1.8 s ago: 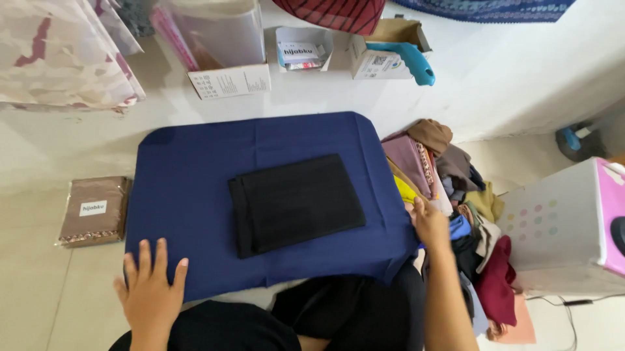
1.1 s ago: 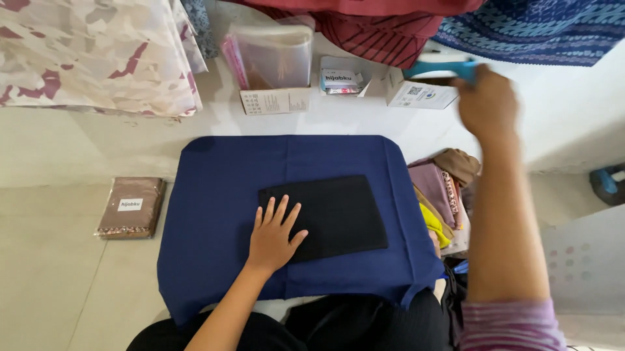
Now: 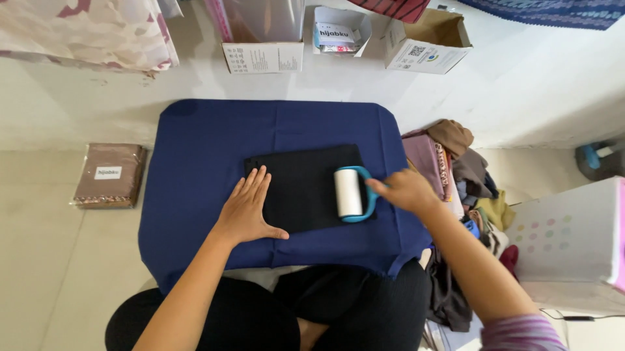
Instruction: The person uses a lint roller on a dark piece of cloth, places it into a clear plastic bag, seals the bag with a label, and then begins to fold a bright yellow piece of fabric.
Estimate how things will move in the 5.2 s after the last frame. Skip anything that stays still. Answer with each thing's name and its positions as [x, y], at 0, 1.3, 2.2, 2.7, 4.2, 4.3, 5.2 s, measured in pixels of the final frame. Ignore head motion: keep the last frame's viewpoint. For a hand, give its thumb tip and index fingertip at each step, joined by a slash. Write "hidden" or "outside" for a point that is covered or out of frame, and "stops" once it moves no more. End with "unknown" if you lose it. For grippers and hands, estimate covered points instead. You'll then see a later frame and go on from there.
black folded cloth: [307, 189] [307, 189] [307, 189] [307, 189] [330, 188] [346, 181] [350, 182]
blue lint roller: [363, 191] [335, 200] [350, 121] [355, 121] stops
left hand: [289, 243]/[269, 177] [300, 189]/[274, 165] [296, 191]/[273, 164] [297, 189]/[274, 162] [301, 182]/[299, 153] [318, 174]/[314, 151] [360, 192]/[354, 163]
right hand: [371, 183]/[389, 194] [346, 190]/[362, 203] [356, 125]/[355, 138] [366, 158]/[375, 145] [320, 161]/[309, 146] [333, 159]/[316, 147] [354, 201]/[362, 173]

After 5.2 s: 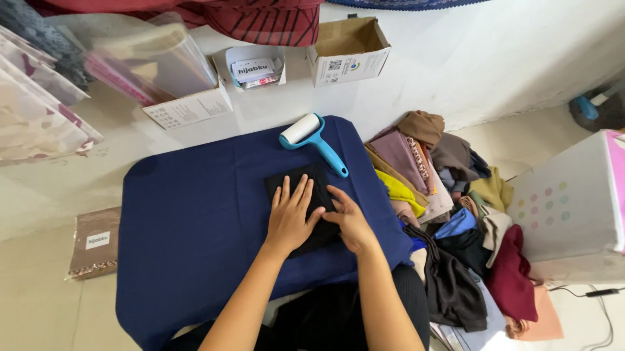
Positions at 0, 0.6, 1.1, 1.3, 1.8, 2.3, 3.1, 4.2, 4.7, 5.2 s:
black folded cloth: [305, 203] [305, 205] [272, 229] [268, 231] [255, 232] stops
blue lint roller: [313, 138] [313, 138] [313, 138] [313, 138] [313, 138] [313, 138] [287, 215] [298, 206] [266, 237] [315, 216]
left hand: [323, 209]/[312, 181] [320, 204]/[320, 179] [252, 213]/[245, 191] [245, 216]/[236, 212] [269, 237]/[265, 217] [270, 238]/[239, 209] [238, 246]/[233, 224] [230, 239]/[232, 222] [190, 226]/[211, 220] [226, 230]/[214, 213]
right hand: [323, 218]/[328, 187] [323, 222]/[340, 218] [298, 216]/[296, 186] [297, 204]/[303, 181] [273, 231]/[267, 212] [273, 232]/[290, 194] [285, 213]/[302, 208] [291, 197]/[316, 199] [259, 229]/[283, 229] [307, 205]/[331, 209]

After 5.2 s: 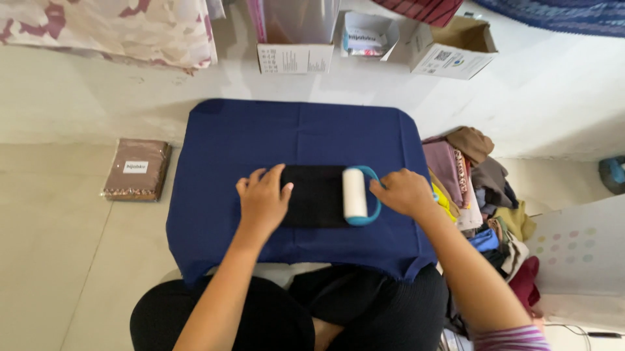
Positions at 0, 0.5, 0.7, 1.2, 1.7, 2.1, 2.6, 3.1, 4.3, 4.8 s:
blue lint roller: [371, 195] [340, 185] [366, 184] [353, 180] [344, 213] [369, 212] [360, 197] [406, 175] [402, 167] [319, 190]
left hand: [288, 185]/[282, 166] [295, 194]/[290, 171] [299, 197]/[291, 171] [298, 197]/[290, 172] [314, 197]/[314, 173] [316, 197]/[315, 175] [315, 197]/[315, 175] [322, 187]/[321, 162] [310, 230]/[305, 222] [303, 240]/[305, 235]
right hand: [370, 182]/[386, 193] [344, 173]/[355, 182] [370, 175]/[380, 184] [356, 169]/[367, 178] [345, 203]/[360, 214] [370, 202]/[384, 216] [366, 187]/[375, 200] [414, 167]/[413, 185] [401, 185]/[420, 164] [322, 203]/[323, 184]

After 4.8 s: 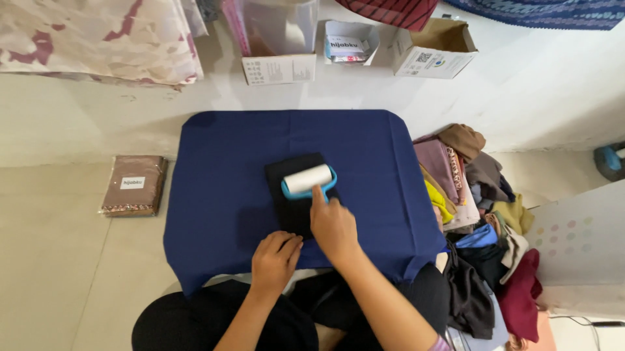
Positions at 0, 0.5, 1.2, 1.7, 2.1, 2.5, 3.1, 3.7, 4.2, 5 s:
blue lint roller: [312, 191] [314, 195] [306, 173] [315, 208] [315, 212] [348, 215] [325, 167] [355, 231] [290, 199] [344, 217]
left hand: [299, 241]/[300, 237] [295, 245]/[298, 238] [266, 161]/[273, 176] [262, 164]/[279, 167] [262, 162]/[279, 167] [278, 168]/[281, 160] [328, 221]/[291, 176] [322, 240]/[291, 178] [286, 136]/[311, 163] [308, 156]/[313, 165]
right hand: [316, 204]/[316, 186] [315, 213]/[317, 191] [307, 187]/[310, 172] [317, 227]/[317, 204] [317, 232]/[317, 209] [356, 233]/[353, 210] [327, 180]/[328, 163] [363, 250]/[361, 230] [295, 217]/[291, 197] [351, 235]/[348, 214]

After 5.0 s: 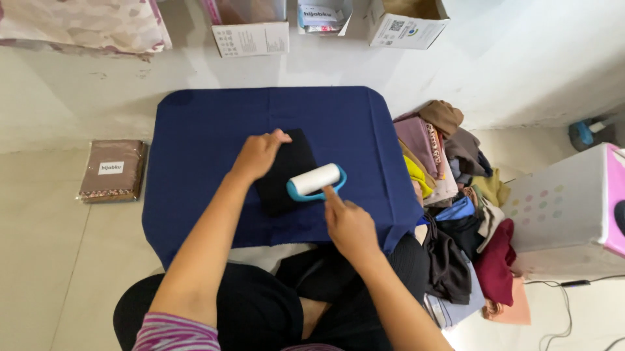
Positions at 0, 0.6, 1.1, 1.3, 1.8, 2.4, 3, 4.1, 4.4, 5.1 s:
blue lint roller: [321, 190] [425, 67] [413, 5] [421, 26] stops
clear plastic bag: hidden hidden hidden hidden outside outside [294, 145] [276, 195] [270, 198] [250, 177]
left hand: [284, 131]/[291, 142] [318, 180]/[315, 155] [317, 178]/[316, 152] [320, 179]/[318, 153] [317, 179]/[315, 155] [316, 178]/[314, 155] [232, 136]/[281, 142] [280, 168]/[271, 152] [278, 166]/[270, 153] [277, 161]/[273, 151]
right hand: [329, 207]/[325, 187] [430, 94]/[436, 72] [422, 11]/outside [350, 3]/outside outside outside [317, 163]/[316, 172] [322, 162]/[319, 155] [320, 156]/[315, 157] [315, 149]/[315, 147]

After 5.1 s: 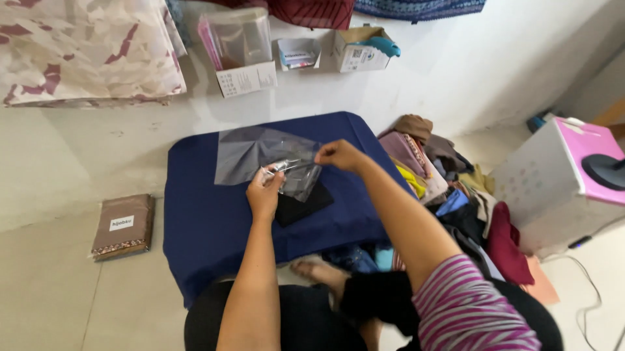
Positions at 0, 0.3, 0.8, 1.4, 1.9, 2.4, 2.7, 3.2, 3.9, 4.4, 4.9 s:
black folded cloth: [303, 198] [303, 198] [303, 198] [302, 195] [307, 159] [266, 164] [266, 174] [262, 177] [222, 184] [233, 183] [229, 181]
clear plastic bag: [269, 161] [253, 155] [182, 24] [218, 122] [183, 94] stops
left hand: [284, 173]/[278, 166] [276, 172]/[270, 167] [226, 193]/[245, 193] [209, 187]/[174, 191] [224, 188]/[191, 175] [226, 169]/[254, 140] [220, 177]/[254, 159] [239, 168]/[247, 158] [180, 162]/[217, 146] [179, 153]/[215, 145] [188, 148]/[204, 158]
right hand: [314, 160]/[314, 158] [308, 151]/[311, 151] [273, 135]/[273, 135] [303, 175]/[318, 162] [297, 142]/[301, 139] [260, 185]/[261, 174] [257, 189]/[248, 167] [261, 199]/[249, 166] [243, 193]/[240, 183] [239, 178]/[236, 169] [223, 196]/[218, 157]

